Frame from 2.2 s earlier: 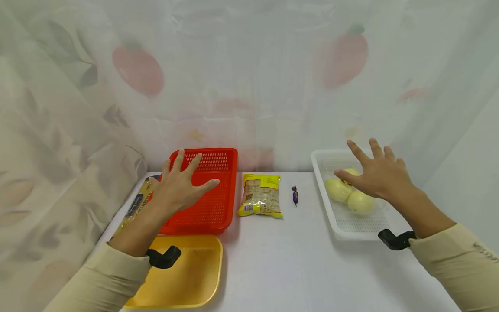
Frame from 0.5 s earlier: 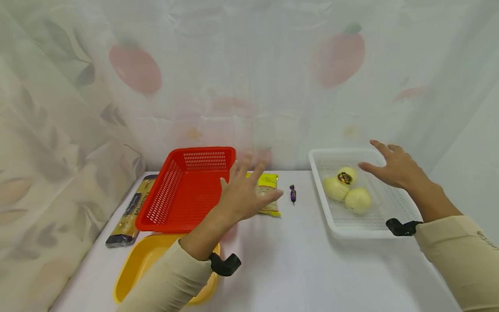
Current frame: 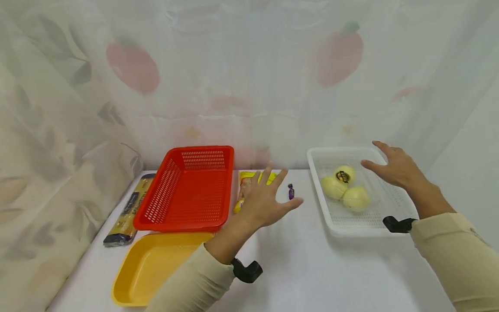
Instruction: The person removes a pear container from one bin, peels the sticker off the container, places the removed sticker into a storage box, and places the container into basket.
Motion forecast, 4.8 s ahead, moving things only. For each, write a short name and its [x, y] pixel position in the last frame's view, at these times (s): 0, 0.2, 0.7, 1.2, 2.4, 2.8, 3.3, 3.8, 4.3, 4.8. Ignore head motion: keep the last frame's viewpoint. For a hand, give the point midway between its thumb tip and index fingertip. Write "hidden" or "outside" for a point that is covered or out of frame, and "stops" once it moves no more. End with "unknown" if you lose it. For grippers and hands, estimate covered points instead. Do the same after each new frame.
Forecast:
left hand: [289, 184] [297, 188] [310, 193] unknown
right hand: [365, 152] [365, 151] [366, 152] [364, 154] [360, 163] [359, 167] [360, 178] [359, 187] [360, 183] [367, 179]

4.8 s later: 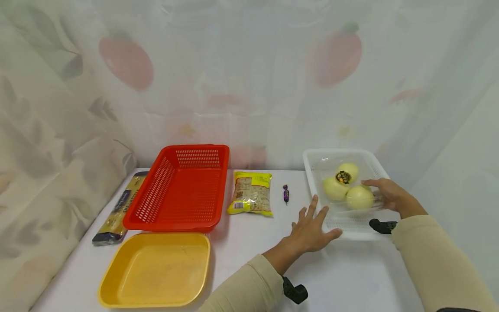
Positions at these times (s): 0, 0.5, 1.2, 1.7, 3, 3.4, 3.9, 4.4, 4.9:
clear plastic container of pears: [348, 185] [356, 181] [359, 173] [360, 171] [362, 172] [357, 172] [343, 179] [324, 185] [307, 194]
round black and gold sticker: [343, 177] [352, 172] [357, 162] [359, 159] [359, 156] [355, 157] [337, 161] [320, 168] [303, 178]
left hand: [331, 219] [331, 219] [331, 219] [330, 219] [319, 202] [306, 173] [302, 167] [287, 169] [271, 179]
right hand: [363, 182] [374, 177] [382, 171] [384, 169] [385, 166] [380, 168] [366, 172] [348, 182] [334, 199]

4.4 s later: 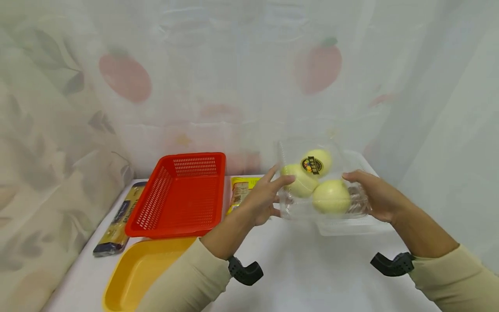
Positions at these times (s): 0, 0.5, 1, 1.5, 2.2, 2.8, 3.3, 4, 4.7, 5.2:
clear plastic container of pears: [317, 180] [301, 189] [290, 200] [278, 215] [269, 233] [267, 243] [267, 246] [265, 248] stops
round black and gold sticker: [312, 166] [297, 175] [285, 189] [275, 204] [265, 224] [264, 234] [263, 237] [261, 238] stops
left hand: [283, 169] [268, 179] [255, 193] [244, 210] [238, 232] [238, 241] [238, 246] [236, 249] stops
right hand: [338, 178] [326, 193] [315, 207] [304, 222] [292, 239] [288, 249] [288, 251] [285, 253] [293, 245] [290, 228]

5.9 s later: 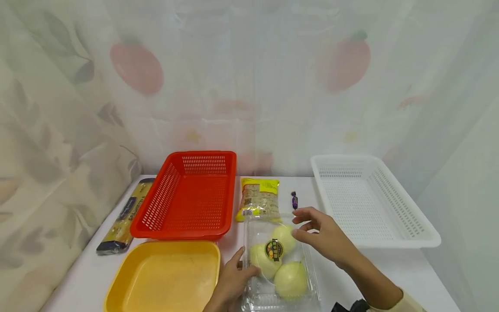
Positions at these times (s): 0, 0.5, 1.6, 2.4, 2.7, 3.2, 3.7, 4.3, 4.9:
round black and gold sticker: [274, 250] [274, 250] [273, 250] [274, 250] [274, 250] [273, 250] [275, 248] [280, 239] [284, 241]
right hand: [286, 225] [272, 226] [268, 245] [264, 243] [263, 242] [266, 243] [269, 240] [277, 234] [285, 238]

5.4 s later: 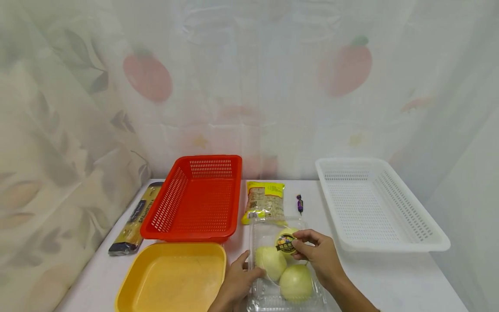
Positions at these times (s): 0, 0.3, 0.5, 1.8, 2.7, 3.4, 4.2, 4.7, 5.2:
left hand: [251, 261] [249, 260] [249, 258] [229, 248] [203, 254] [178, 262] [152, 268] [138, 270] [130, 273]

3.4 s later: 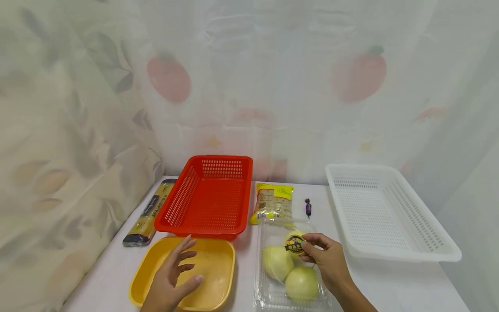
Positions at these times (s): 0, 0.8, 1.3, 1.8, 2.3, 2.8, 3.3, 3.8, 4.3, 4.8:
round black and gold sticker: [295, 244] [296, 244] [296, 244] [296, 244] [297, 244] [297, 244] [294, 245] [294, 240] [287, 235] [272, 233]
left hand: [190, 254] [166, 259] [153, 260] [145, 263] [145, 271] [148, 276] stops
right hand: [296, 243] [297, 242] [298, 243] [299, 243] [299, 242] [298, 242] [296, 244] [296, 237] [287, 232] [272, 229]

